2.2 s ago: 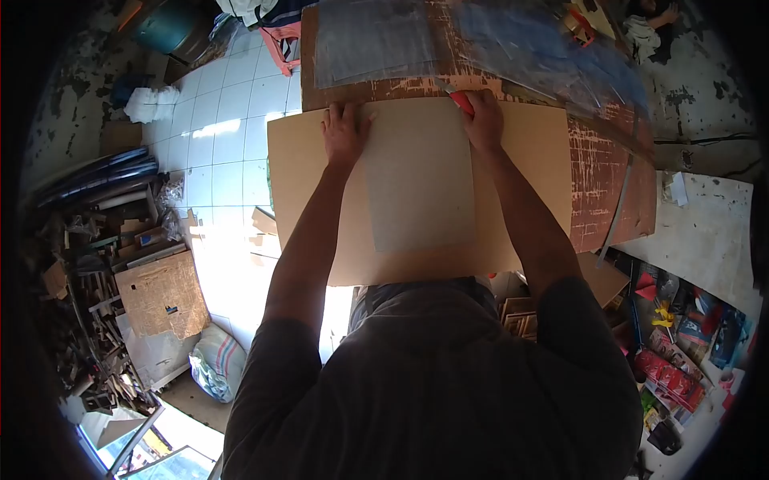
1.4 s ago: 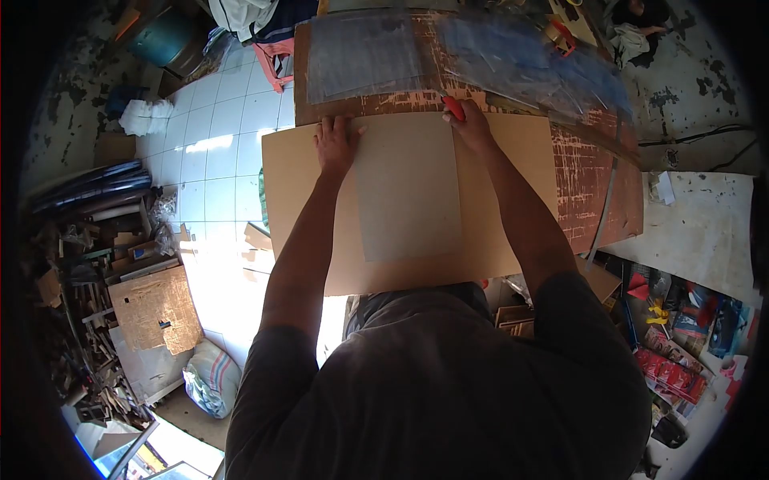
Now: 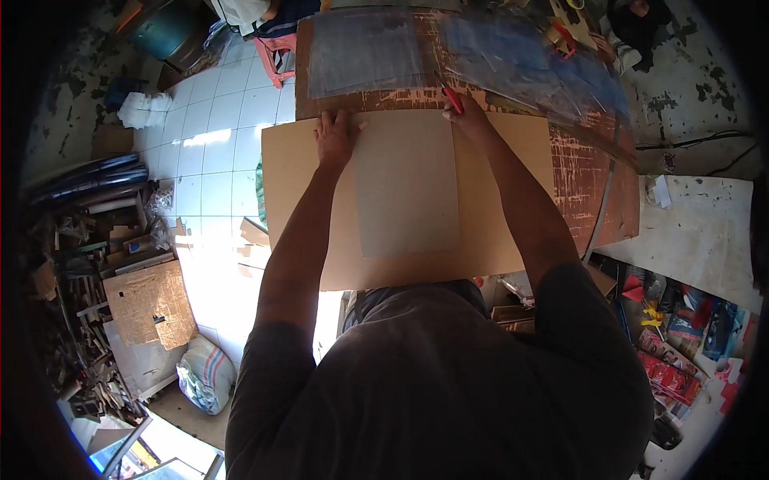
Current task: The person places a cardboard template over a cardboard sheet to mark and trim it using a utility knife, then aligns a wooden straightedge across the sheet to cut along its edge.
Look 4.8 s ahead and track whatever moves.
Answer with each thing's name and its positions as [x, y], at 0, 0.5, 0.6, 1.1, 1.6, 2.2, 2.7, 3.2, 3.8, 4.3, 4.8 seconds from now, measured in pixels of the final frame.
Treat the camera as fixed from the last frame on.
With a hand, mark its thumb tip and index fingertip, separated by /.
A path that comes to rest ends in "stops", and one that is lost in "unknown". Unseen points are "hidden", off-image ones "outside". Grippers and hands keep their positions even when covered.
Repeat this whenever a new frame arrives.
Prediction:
red utility knife: [453, 98] [453, 98] [454, 99] [452, 98] [449, 98] [442, 97] [441, 95] [524, 159] [428, 259] [386, 257] [384, 257]
right hand: [443, 113]/[447, 107] [442, 113]/[447, 106] [442, 113]/[447, 107] [442, 113]/[447, 107] [441, 113]/[446, 106] [437, 112]/[443, 105] [436, 112]/[441, 104] [515, 166]/[507, 162] [430, 266]/[430, 256] [402, 274]/[389, 255] [401, 272]/[384, 256]

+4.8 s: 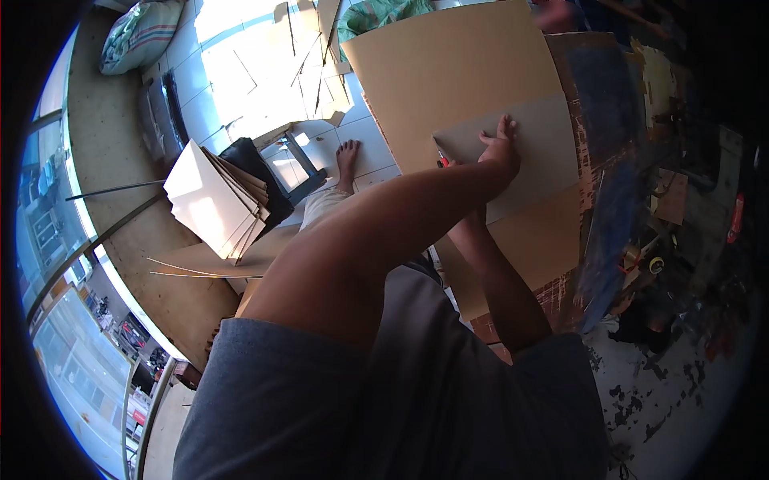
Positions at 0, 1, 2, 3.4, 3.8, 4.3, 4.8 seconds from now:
red utility knife: [443, 161] [476, 254] [443, 161] [473, 249] [461, 212] [442, 161] [440, 158]
left hand: [467, 168]/[507, 136] [481, 153]/[505, 141] [469, 169]/[504, 140] [487, 158]/[507, 137] [483, 162]/[505, 142] [475, 163]/[503, 136] [459, 162]/[501, 136]
right hand: [432, 186]/[445, 161] [480, 263]/[485, 261] [427, 181]/[447, 169] [478, 260]/[483, 255] [456, 223]/[465, 216] [428, 183]/[445, 167] [425, 177]/[442, 162]

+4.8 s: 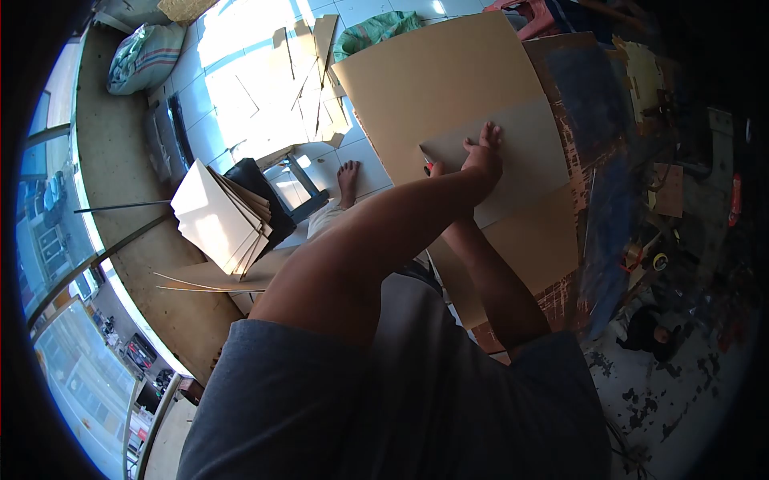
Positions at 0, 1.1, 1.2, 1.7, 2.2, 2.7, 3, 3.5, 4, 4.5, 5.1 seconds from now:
red utility knife: [429, 167] [468, 252] [468, 248] [428, 168] [429, 167] [455, 222] [466, 244] [514, 256] [515, 238] [539, 262] [489, 180]
small grey cardboard template: [505, 162] [501, 164] [501, 165] [503, 162] [503, 162] [501, 162] [502, 163] [515, 174] [522, 180] [537, 200] [473, 107]
left hand: [447, 170]/[487, 142] [476, 164]/[495, 142] [474, 162]/[492, 141] [471, 166]/[486, 154] [467, 166]/[486, 150] [473, 162]/[492, 141] [459, 170]/[493, 139] [484, 177]/[495, 146] [474, 144]/[468, 132] [375, 49]/[373, 37] [360, 66]/[365, 66]
right hand: [415, 186]/[431, 171] [474, 263]/[479, 260] [470, 259]/[478, 257] [417, 195]/[434, 169] [421, 187]/[434, 169] [463, 234]/[465, 228] [468, 255]/[474, 251] [506, 253]/[499, 246] [504, 233]/[501, 232] [533, 256]/[531, 254] [478, 172]/[481, 172]

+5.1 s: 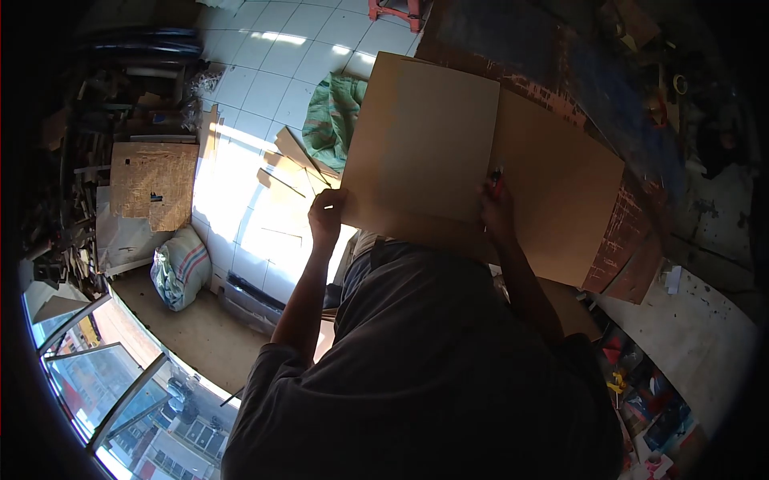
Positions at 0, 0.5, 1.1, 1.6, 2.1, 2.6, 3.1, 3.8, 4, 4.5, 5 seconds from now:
red utility knife: [494, 184] [466, 177] [463, 84] [476, 79] [482, 73] [484, 74] [489, 72] [486, 71] [484, 71] [487, 71] [492, 71]
small grey cardboard template: [435, 142] [409, 133] stops
left hand: [338, 195]/[340, 190] [376, 83]/[363, 61] [394, 64]/[381, 47] [391, 63]/[380, 52] [388, 58]/[381, 52] [387, 55]/[383, 54] [387, 51]/[383, 52] [387, 52]/[385, 53] [387, 53]/[384, 54] [379, 127]/[375, 120] [363, 152]/[360, 149]
right hand: [481, 186]/[484, 182] [455, 176]/[460, 177] [453, 86]/[473, 72] [464, 82]/[478, 73] [465, 82]/[476, 72] [465, 82]/[479, 76] [466, 83]/[482, 74] [466, 80]/[480, 74] [466, 82]/[480, 71] [465, 83]/[480, 78] [467, 77]/[482, 73]

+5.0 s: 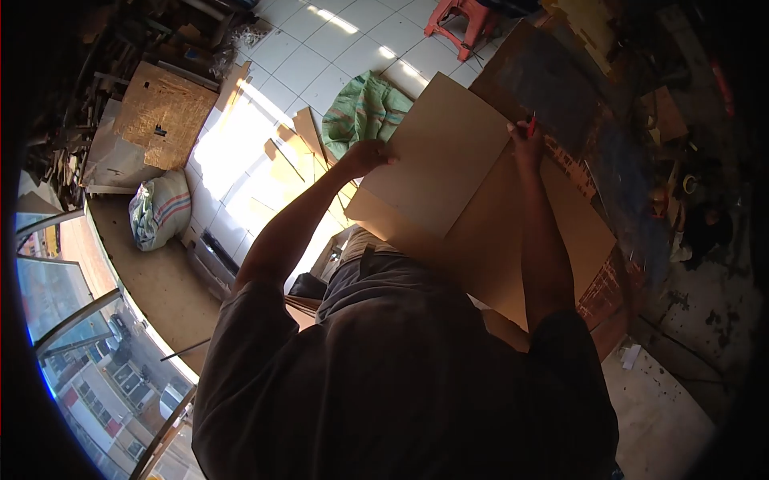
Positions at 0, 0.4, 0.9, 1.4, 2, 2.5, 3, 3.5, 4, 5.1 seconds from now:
red utility knife: [531, 126] [452, 231] [366, 198] [371, 200] [441, 241] [367, 198] [384, 207] [451, 247] [547, 311] [567, 331]
small grey cardboard template: [437, 155] [448, 154] [455, 148] [457, 147] [454, 150] [455, 147] [454, 147] [451, 152] [439, 152] [453, 146]
large brown cardboard sheet: [487, 206] [486, 199] [485, 197] [486, 198] [482, 201] [484, 198] [483, 199] [483, 205] [498, 219] [505, 228]
left hand: [391, 158]/[389, 155] [397, 163]/[384, 156] [399, 161]/[388, 152] [400, 161]/[390, 153] [399, 162]/[387, 154] [399, 162]/[390, 151] [399, 162]/[389, 153] [396, 163]/[388, 152] [399, 150]/[398, 147] [431, 164]/[427, 141]
right hand: [508, 124]/[521, 124] [449, 232]/[452, 220] [390, 214]/[365, 193] [398, 221]/[371, 197] [465, 261]/[443, 235] [393, 216]/[364, 193] [408, 224]/[386, 203] [475, 266]/[458, 242] [543, 311]/[548, 310] [561, 331]/[567, 331]

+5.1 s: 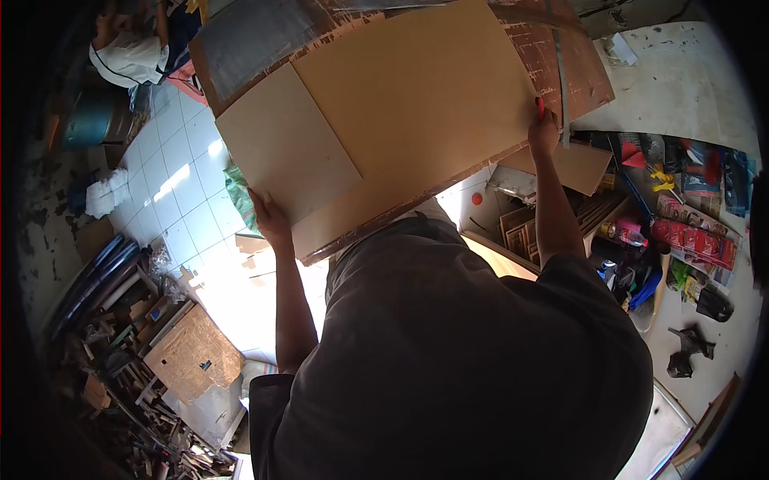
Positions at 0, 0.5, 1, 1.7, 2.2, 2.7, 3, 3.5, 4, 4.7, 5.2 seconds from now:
red utility knife: [541, 108] [545, 113] [370, 132] [353, 148] [359, 148] [360, 114] [403, 39] [543, 14] [540, 17] [578, 10] [638, 34]
small grey cardboard template: [288, 144] [291, 152] [287, 151] [293, 158] [295, 155] [302, 134] [318, 64] stops
large brown cardboard sheet: [384, 126] [383, 126] [391, 113] [391, 113] [391, 113] [391, 113] [386, 116] [402, 108] [413, 104] [402, 117] [403, 120]
long wooden straightedge: [523, 14] [523, 14] [523, 14] [523, 14] [523, 14] [523, 14] [523, 14] [523, 14] [511, 16] [524, 16] [569, 25]
left hand: [266, 197]/[250, 190] [265, 204]/[253, 195] [272, 206]/[258, 203] [322, 192]/[304, 192] [278, 206]/[259, 210] [290, 218]/[272, 220] [313, 213]/[288, 211] [375, 193]/[344, 193] [416, 197]/[389, 199] [384, 215]/[387, 214] [392, 209]/[385, 214]
right hand: [536, 115]/[541, 108] [542, 115]/[548, 108] [361, 143]/[366, 148] [348, 161]/[353, 161] [345, 155]/[352, 156] [349, 127]/[356, 123] [396, 56]/[396, 50] [543, 25]/[547, 17] [557, 33]/[551, 15] [573, 18]/[570, 5] [630, 38]/[629, 27]

